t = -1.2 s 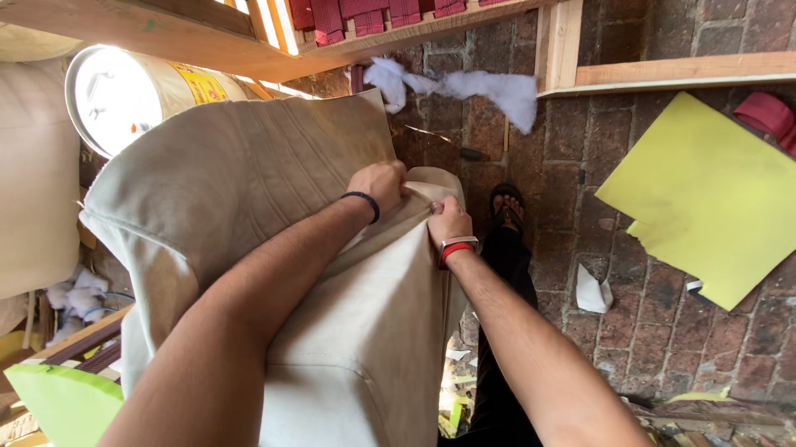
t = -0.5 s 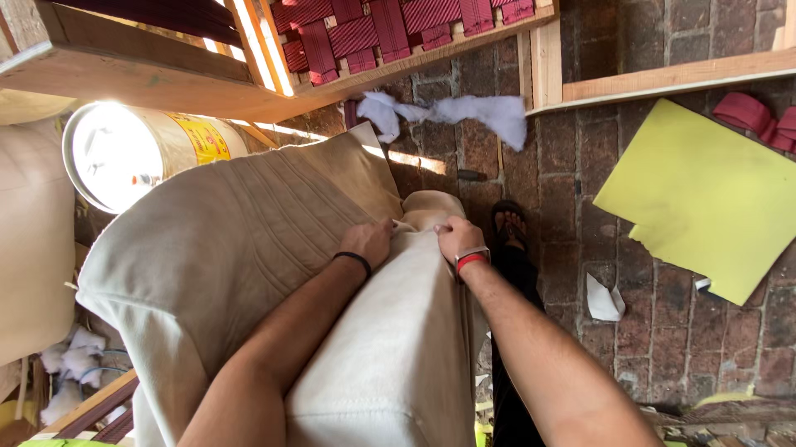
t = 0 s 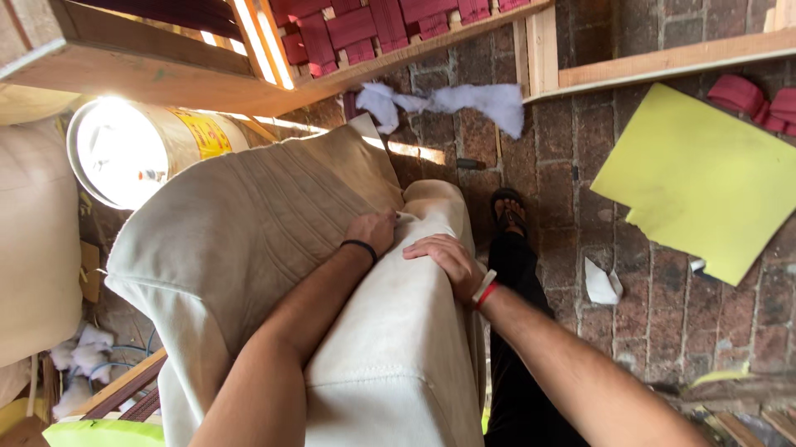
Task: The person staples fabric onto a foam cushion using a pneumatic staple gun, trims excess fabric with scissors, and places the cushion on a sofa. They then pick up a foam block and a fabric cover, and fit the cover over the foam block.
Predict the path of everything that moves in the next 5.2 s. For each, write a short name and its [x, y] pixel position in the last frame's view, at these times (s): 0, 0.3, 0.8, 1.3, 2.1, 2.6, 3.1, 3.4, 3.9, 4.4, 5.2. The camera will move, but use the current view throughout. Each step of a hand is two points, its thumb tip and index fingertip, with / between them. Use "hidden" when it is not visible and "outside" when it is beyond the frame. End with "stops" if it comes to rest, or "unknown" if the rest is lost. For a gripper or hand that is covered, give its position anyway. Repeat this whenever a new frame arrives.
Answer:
light grey fabric cover: [330, 286] [318, 285] [256, 371] outside outside outside outside stops
left hand: [395, 221]/[394, 219] [391, 224]/[393, 219] [386, 215]/[379, 198] [346, 397]/[286, 371] outside outside outside outside outside outside outside
right hand: [427, 253]/[400, 255] [417, 339]/[378, 333] [383, 295]/[364, 287] [323, 341]/[308, 273] outside/[314, 416] [300, 438]/[232, 427] outside outside/[226, 438] outside outside outside

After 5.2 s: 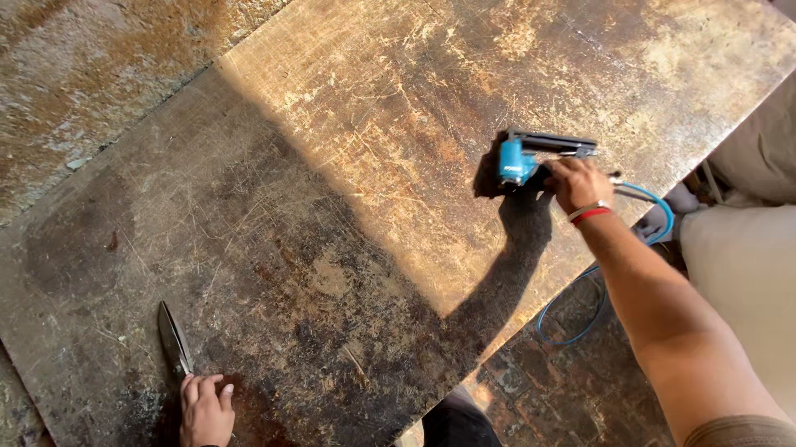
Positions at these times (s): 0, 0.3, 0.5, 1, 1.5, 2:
large metal scissors: [178, 354] [166, 372] [168, 365] [108, 407] outside hidden
blue pneumatic staple gun: [541, 158] [629, 78] [629, 78] hidden hidden hidden
left hand: [234, 379]/[218, 369] [217, 399]/[195, 385] [202, 381]/[166, 375] [148, 408]/[121, 398] [128, 429]/[88, 433] outside
right hand: [548, 177]/[545, 161] [550, 156]/[553, 136] [454, 223]/[448, 211] [360, 438]/[363, 421] outside outside

